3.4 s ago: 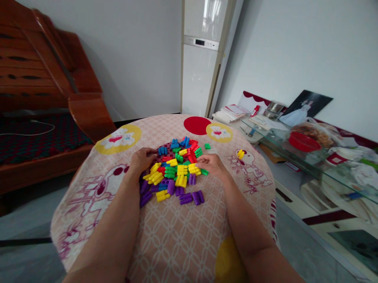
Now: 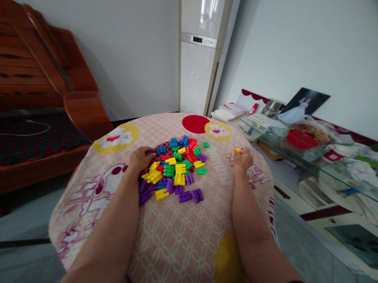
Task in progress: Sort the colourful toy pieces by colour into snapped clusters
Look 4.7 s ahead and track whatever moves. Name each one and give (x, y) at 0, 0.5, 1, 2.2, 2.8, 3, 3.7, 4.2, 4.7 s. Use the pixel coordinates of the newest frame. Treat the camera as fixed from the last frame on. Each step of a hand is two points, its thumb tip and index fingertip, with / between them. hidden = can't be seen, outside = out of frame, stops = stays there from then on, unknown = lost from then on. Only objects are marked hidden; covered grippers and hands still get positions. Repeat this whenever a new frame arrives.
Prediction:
yellow toy piece: (198, 164) (196, 165) (230, 149) (233, 152) stops
yellow toy piece: (180, 179) (180, 179) (180, 179) (179, 179) (207, 152) (215, 155) (218, 157) (247, 149) (242, 154)
right hand: (235, 151)/(238, 152) (197, 163)/(205, 169) (231, 151)/(232, 153) (182, 185)/(179, 176) (210, 155)/(209, 153) (220, 157)/(218, 156) (218, 158)/(220, 158) (245, 150)/(246, 150) (243, 157)/(244, 155)

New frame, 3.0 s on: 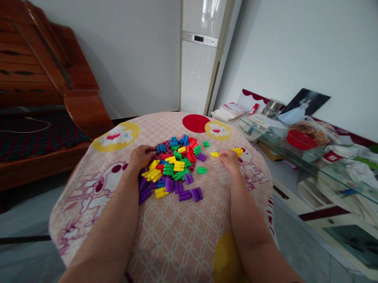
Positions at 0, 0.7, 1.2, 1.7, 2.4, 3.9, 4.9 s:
yellow toy piece: (215, 154) (218, 157) (246, 149) (242, 154) (241, 153) hidden hidden
yellow toy piece: (179, 166) (179, 166) (179, 166) (179, 166) (179, 166) hidden (240, 157)
right hand: (220, 157)/(218, 155) (217, 158)/(220, 158) (245, 150)/(246, 150) (243, 157)/(244, 155) (245, 154)/(243, 150) unknown

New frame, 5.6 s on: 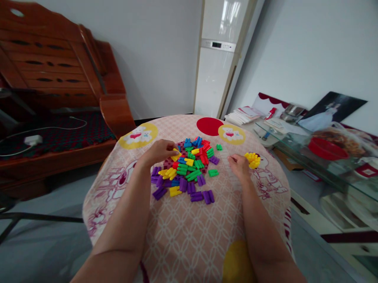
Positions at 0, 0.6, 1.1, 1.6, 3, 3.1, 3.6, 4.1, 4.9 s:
yellow toy piece: (176, 155) (218, 170) (227, 166) (226, 166) (244, 158) hidden hidden hidden hidden
yellow toy piece: (170, 174) (170, 174) (170, 174) hidden (167, 174) (169, 170) (211, 169) (225, 171) (246, 158)
left hand: (178, 154)/(177, 154) (214, 168)/(219, 167) (209, 162)/(211, 160) (202, 156)/(204, 156) (172, 170)/(180, 160) (172, 168)/(181, 156) (213, 170)/(216, 166) (207, 165)/(211, 164) (206, 161)/(208, 160)
right hand: (228, 158)/(229, 163) (219, 167)/(214, 169) (229, 163)/(232, 164) (228, 166)/(231, 166) (240, 157)/(239, 158) (237, 157)/(237, 158) (213, 169)/(210, 164) (227, 172)/(227, 171) (246, 160)/(247, 161)

